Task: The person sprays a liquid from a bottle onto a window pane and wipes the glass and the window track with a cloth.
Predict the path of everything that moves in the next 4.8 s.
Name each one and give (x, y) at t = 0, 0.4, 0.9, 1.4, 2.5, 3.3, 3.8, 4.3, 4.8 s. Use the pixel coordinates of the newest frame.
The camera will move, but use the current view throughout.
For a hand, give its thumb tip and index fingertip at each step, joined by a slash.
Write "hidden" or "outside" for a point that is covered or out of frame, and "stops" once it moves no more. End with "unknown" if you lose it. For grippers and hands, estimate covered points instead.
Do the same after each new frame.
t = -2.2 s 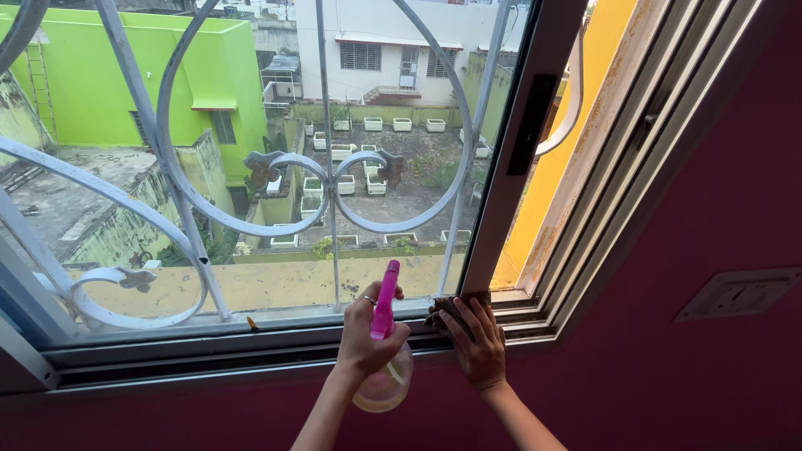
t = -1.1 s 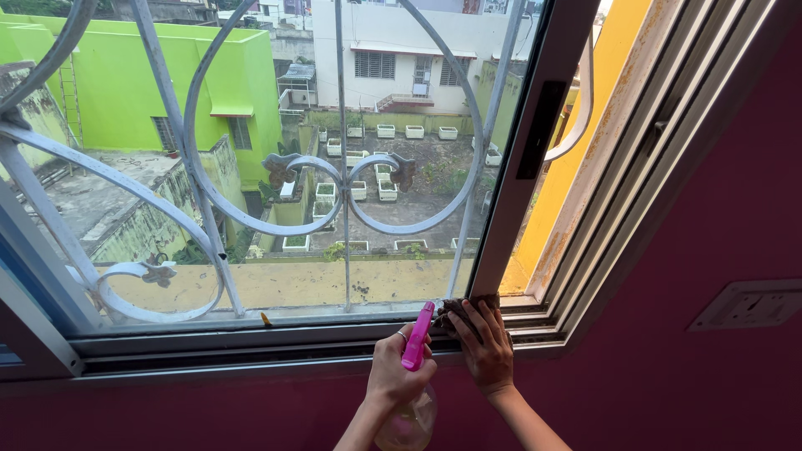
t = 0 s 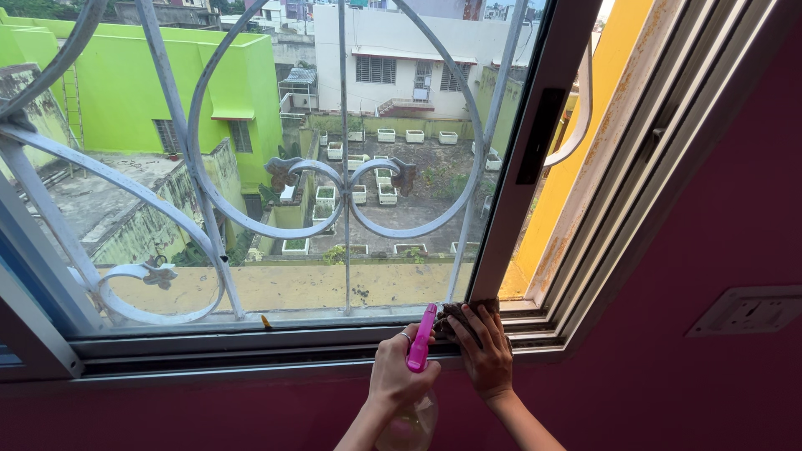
clear spray bottle with pink nozzle: (411, 395) (414, 392) (415, 393) (397, 377) (368, 344) stops
dark brown cloth: (467, 316) (467, 316) (468, 316) (466, 316) (446, 320) (446, 314) (451, 291) (450, 309) (502, 285)
left hand: (432, 361)/(429, 340) (435, 359)/(431, 342) (433, 359)/(429, 345) (412, 341)/(409, 309) (377, 314)/(364, 280) stops
right hand: (459, 338)/(451, 318) (458, 338)/(451, 318) (458, 340)/(450, 320) (459, 338)/(451, 319) (438, 338)/(425, 318) (437, 330)/(425, 311) (440, 307)/(436, 286) (440, 326)/(429, 306) (485, 306)/(484, 286)

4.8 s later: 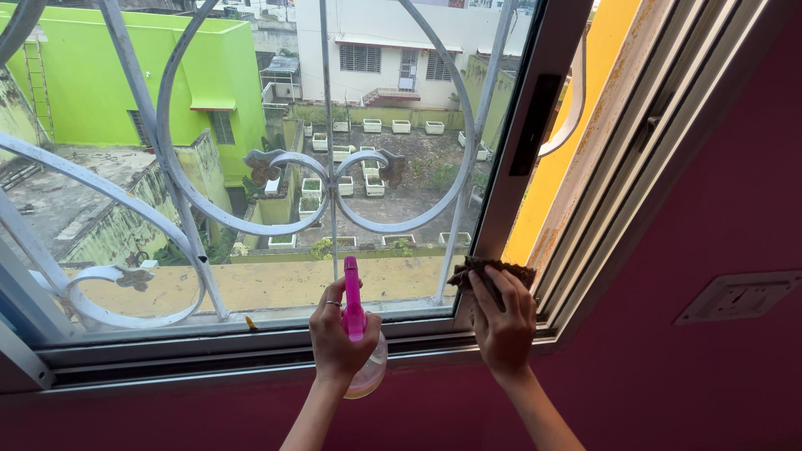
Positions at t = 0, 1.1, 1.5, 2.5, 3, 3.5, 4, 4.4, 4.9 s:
clear spray bottle with pink nozzle: (358, 346) (374, 336) (375, 339) (372, 340) (384, 344) (442, 385) (424, 362) (384, 335) (381, 336)
dark brown cloth: (491, 276) (473, 283) (470, 309) (470, 304) (477, 280) (505, 298) (497, 283) (480, 262) (466, 312)
left hand: (367, 314)/(355, 281) (381, 307)/(376, 277) (382, 308)/(377, 277) (381, 308)/(376, 278) (391, 313)/(385, 282) (461, 358)/(456, 340) (438, 328)/(430, 294) (392, 302)/(383, 274) (389, 305)/(381, 276)
right hand: (475, 297)/(473, 278) (470, 301)/(465, 284) (470, 325)/(461, 310) (471, 317)/(461, 302) (474, 296)/(467, 280) (504, 313)/(500, 293) (494, 295)/(493, 277) (477, 279)/(471, 263) (472, 325)/(457, 313)

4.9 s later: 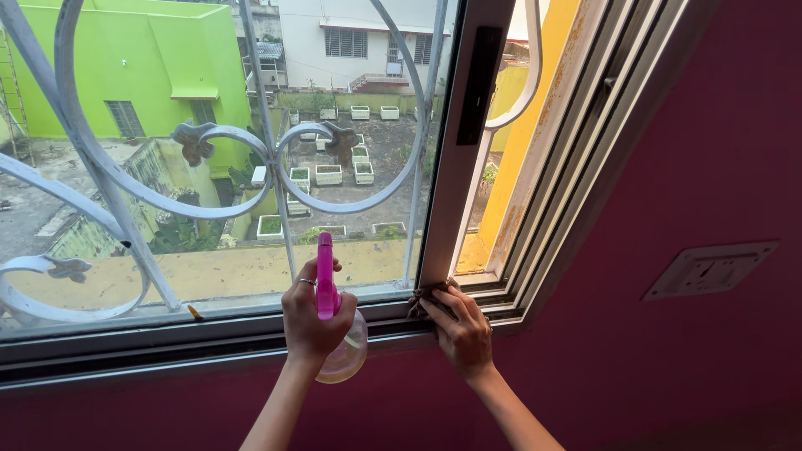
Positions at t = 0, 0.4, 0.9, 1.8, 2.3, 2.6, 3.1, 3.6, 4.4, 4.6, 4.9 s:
dark brown cloth: (432, 301) (448, 239) (431, 294) (421, 272) (417, 242) (410, 236) (407, 293) (410, 241) (424, 238) (421, 253) (413, 296)
right hand: (439, 314)/(423, 301) (448, 259)/(446, 235) (431, 312)/(419, 291) (413, 289)/(406, 264) (411, 262)/(410, 234) (398, 256)/(391, 232) (401, 311)/(382, 295) (404, 262)/(389, 239) (418, 265)/(407, 238) (416, 273)/(402, 251) (411, 315)/(397, 295)

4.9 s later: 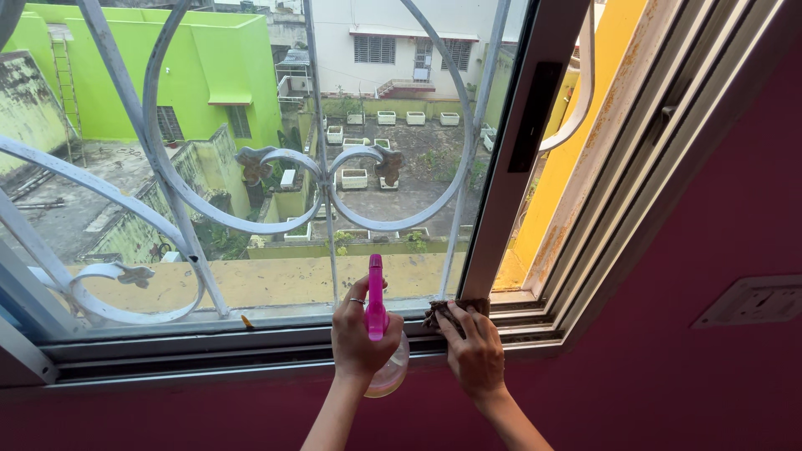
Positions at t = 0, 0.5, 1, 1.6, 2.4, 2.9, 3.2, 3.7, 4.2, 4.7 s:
dark brown cloth: (455, 313) (466, 264) (458, 316) (479, 296) (484, 265) (461, 318) (468, 285) (468, 290) (471, 284) (469, 291)
right hand: (453, 332)/(440, 311) (460, 286)/(449, 260) (458, 338)/(445, 321) (481, 310)/(470, 299) (481, 285)/(473, 262) (466, 336)/(447, 320) (466, 302)/(456, 284) (470, 306)/(460, 287) (465, 295)/(462, 282) (463, 308)/(460, 293)

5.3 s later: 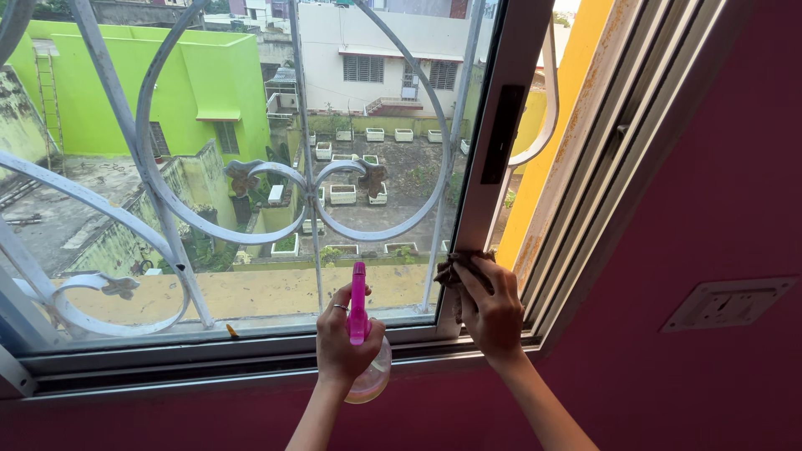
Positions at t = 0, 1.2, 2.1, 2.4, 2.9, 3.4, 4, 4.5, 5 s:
dark brown cloth: (464, 269) (444, 242) (425, 297) (428, 270) (416, 332) (418, 334) (424, 290) (426, 318) (450, 295)
right hand: (461, 284)/(460, 266) (433, 264)/(425, 239) (415, 314)/(410, 293) (417, 286)/(412, 267) (400, 351)/(391, 329) (415, 352)/(408, 328) (416, 307)/(407, 289) (425, 342)/(415, 316) (443, 312)/(441, 292)

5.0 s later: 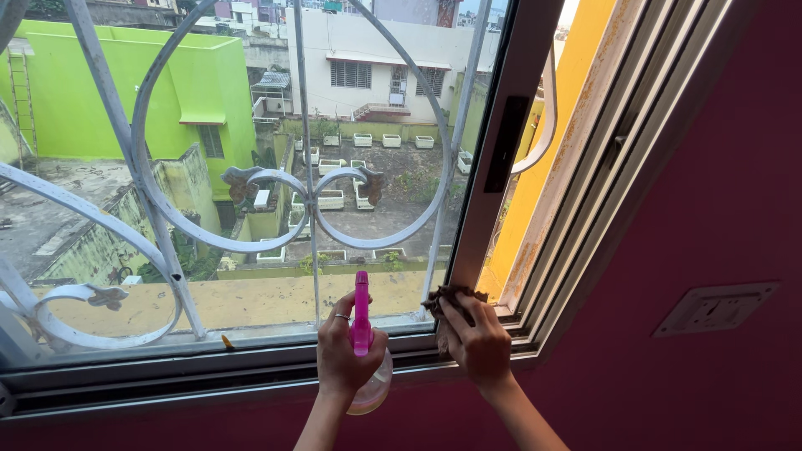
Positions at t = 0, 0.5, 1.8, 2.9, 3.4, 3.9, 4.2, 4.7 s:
clear spray bottle with pink nozzle: (363, 362) (365, 361) (364, 361) (430, 381) (435, 370) (393, 362) stops
dark brown cloth: (452, 302) (449, 294) (452, 281) (498, 312) (503, 312) (455, 306) (463, 272) (469, 251)
left hand: (374, 330)/(363, 294) (374, 329)/(366, 297) (373, 329)/(364, 295) (444, 351)/(441, 312) (452, 336)/(446, 297) (401, 335)/(393, 297) stops
right hand: (446, 319)/(444, 299) (443, 313)/(440, 294) (451, 299)/(442, 279) (494, 330)/(494, 309) (501, 330)/(499, 306) (460, 324)/(450, 302) (462, 287)/(459, 266) (465, 272)/(465, 247)

